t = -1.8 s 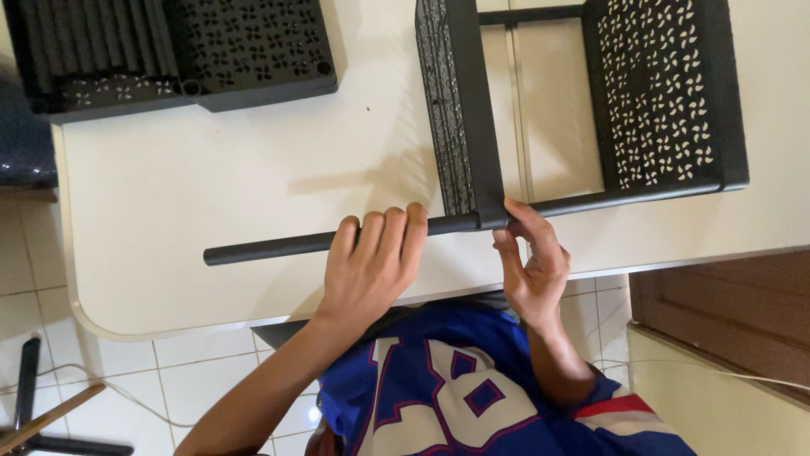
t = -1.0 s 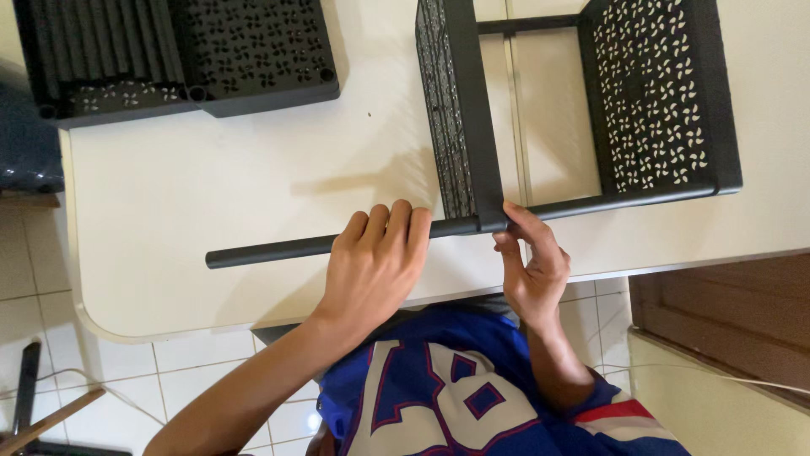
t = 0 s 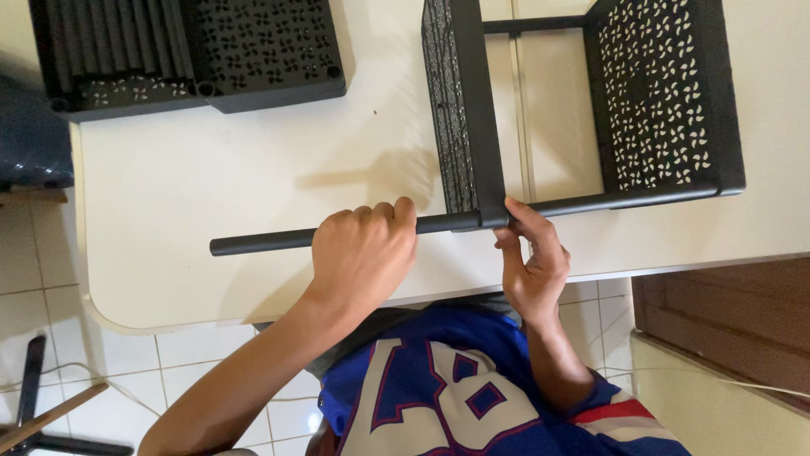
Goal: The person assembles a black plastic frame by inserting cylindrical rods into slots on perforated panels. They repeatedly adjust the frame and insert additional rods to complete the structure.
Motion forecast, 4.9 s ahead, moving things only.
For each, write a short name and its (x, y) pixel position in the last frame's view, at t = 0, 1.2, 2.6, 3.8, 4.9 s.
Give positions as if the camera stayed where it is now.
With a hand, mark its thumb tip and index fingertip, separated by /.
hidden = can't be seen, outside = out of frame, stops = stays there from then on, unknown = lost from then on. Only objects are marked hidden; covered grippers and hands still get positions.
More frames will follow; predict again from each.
left hand: (394, 225)/(388, 235) (426, 233)/(422, 200) (416, 209)/(413, 220) (412, 194)/(394, 216) (417, 193)/(390, 233)

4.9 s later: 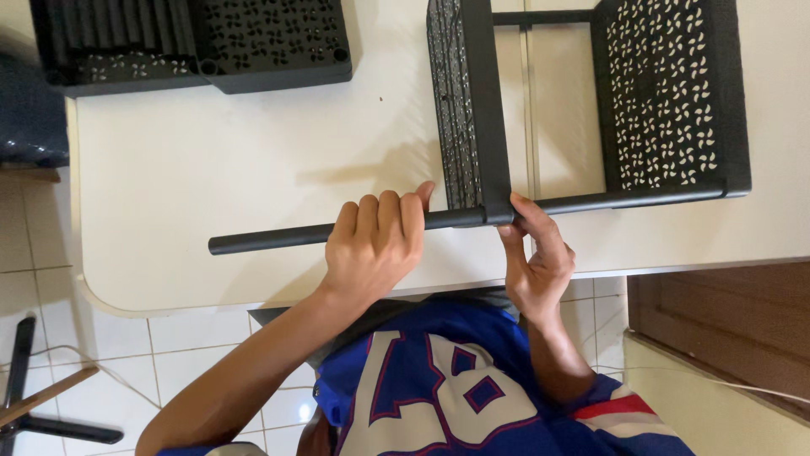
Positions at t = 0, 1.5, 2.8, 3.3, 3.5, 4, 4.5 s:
left hand: (425, 186)/(396, 226) (439, 232)/(425, 212) (463, 226)/(411, 219) (461, 227)/(422, 209) (439, 232)/(405, 205) (439, 232)/(401, 224) (425, 230)/(415, 205)

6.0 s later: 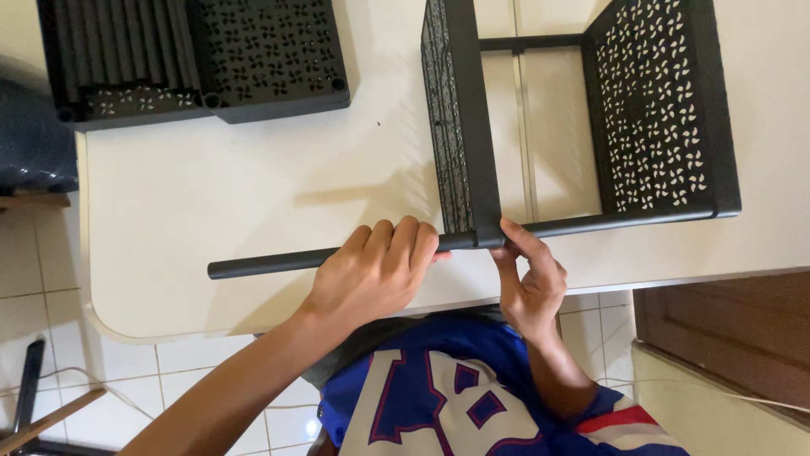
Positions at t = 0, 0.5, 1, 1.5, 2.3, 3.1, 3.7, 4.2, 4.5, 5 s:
black plastic rack frame with perforated panels: (577, 123) (575, 122) (573, 122) (571, 123) (569, 133) (565, 134) (560, 106) (533, 107) stops
black cylindrical rod: (342, 256) (339, 255) (339, 256) (341, 261) (329, 275) (330, 271) (298, 274) (228, 274) stops
left hand: (440, 250)/(407, 238) (442, 255)/(408, 250) (435, 252)/(422, 223) (444, 257)/(418, 252) (446, 267)/(429, 243) (455, 264)/(432, 256) (397, 253)/(367, 241) (260, 180)/(235, 187) (174, 131)/(161, 143) (201, 100)/(193, 113)
right hand: (497, 246)/(510, 222) (497, 245)/(510, 223) (496, 246)/(509, 220) (498, 247)/(510, 222) (490, 261)/(501, 236) (488, 258)/(498, 230) (507, 245)/(504, 215) (399, 181)/(373, 152) (282, 133)/(251, 97) (266, 74)/(214, 54)

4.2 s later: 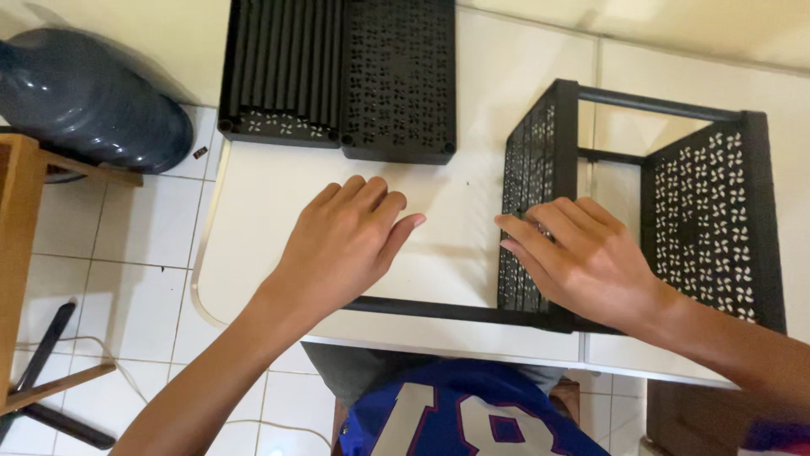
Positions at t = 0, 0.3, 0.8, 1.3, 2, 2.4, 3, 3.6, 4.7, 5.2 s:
black cylindrical rod: hidden (335, 48) (335, 48) (340, 46) (369, 81) (421, 112) (492, 257) (486, 303) (444, 315) (439, 312)
left hand: (414, 220)/(388, 220) (343, 162)/(327, 167) (346, 135)/(334, 142) (356, 138)/(341, 147) (344, 170)/(335, 176) (326, 212)/(320, 204) (363, 307)/(353, 284) (368, 317)/(361, 295) (455, 328)/(450, 304) (432, 322)/(430, 302)
right hand: (517, 246)/(507, 219) (432, 185)/(417, 152) (407, 127)/(368, 102) (401, 132)/(358, 108) (361, 116)/(371, 141) (399, 137)/(395, 145) (483, 269)/(463, 251) (548, 303)/(529, 285) (526, 327)/(512, 306) (539, 320)/(524, 304)

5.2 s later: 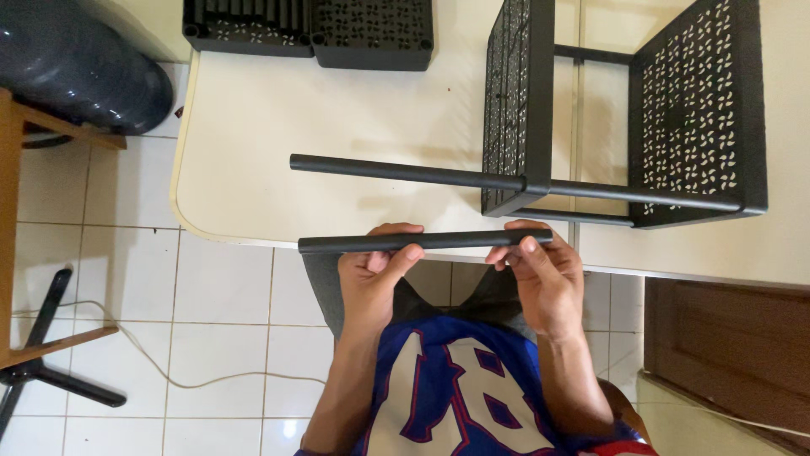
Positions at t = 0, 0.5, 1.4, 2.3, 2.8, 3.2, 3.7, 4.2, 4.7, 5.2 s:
black plastic rack frame with perforated panels: (613, 108) (613, 108) (613, 108) (613, 108) (613, 108) (613, 108) (629, 118) (652, 112) (690, 134) (697, 74)
black cylindrical rod: (406, 172) (406, 172) (406, 172) (406, 172) (406, 172) (406, 172) (411, 181) (436, 153) (441, 34) outside
black cylindrical rod: (425, 241) (450, 236) (491, 206) (480, 206) (482, 206) (474, 215) (476, 239) (475, 249) (457, 244) (432, 196)
left hand: (419, 251)/(415, 232) (372, 244)/(368, 227) (443, 293)/(442, 283) (465, 298)/(464, 291) (461, 275)/(467, 260) (452, 276)/(453, 260) (452, 284)/(451, 269) (427, 284)/(436, 259) (408, 267)/(411, 242) (389, 217)/(393, 193)
right hand: (529, 241)/(513, 228) (557, 240)/(544, 225) (531, 146)/(520, 134) (491, 135)/(487, 133) (522, 157)/(519, 136) (528, 232)/(535, 224) (504, 223)/(512, 212) (550, 217)/(562, 200) (590, 199)/(609, 167) (620, 109)/(637, 66)

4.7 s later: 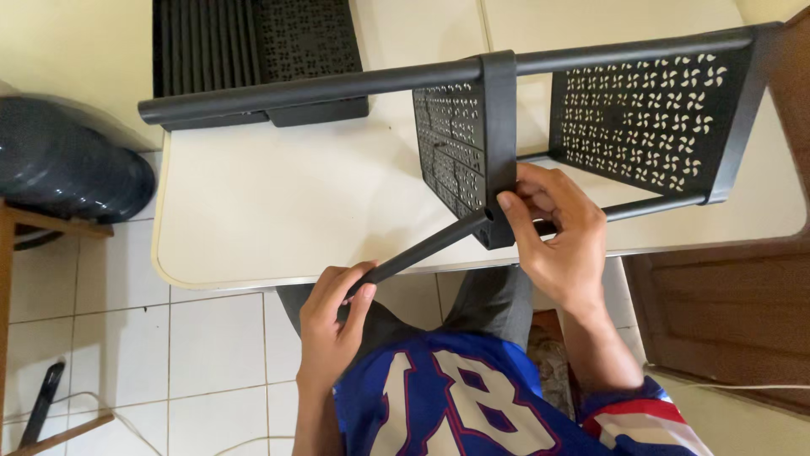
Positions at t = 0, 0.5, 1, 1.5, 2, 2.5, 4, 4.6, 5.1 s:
black plastic rack frame with perforated panels: (576, 133) (560, 76) (554, 41) (559, 12) (573, 21) (571, 18) (582, 23) (578, 21) (577, 15)
black cylindrical rod: (311, 90) (285, 23) (284, 0) outside outside stops
black cylindrical rod: (411, 256) (377, 216) (355, 190) (337, 161) (334, 159) (333, 152) (328, 150) (329, 151) (319, 165)
left hand: (371, 282)/(371, 261) (344, 239)/(343, 218) (337, 206)/(340, 172) (345, 176)/(336, 139) (344, 172)/(335, 134) (350, 162)/(340, 129) (429, 147)/(410, 132) (427, 104)/(402, 144) (389, 157)/(393, 164)
right hand: (506, 196)/(514, 168) (502, 122)/(504, 89) (502, 97)/(498, 62) (498, 86)/(493, 53) (495, 93)/(502, 63) (497, 96)/(502, 64) (507, 91)/(505, 66) stops

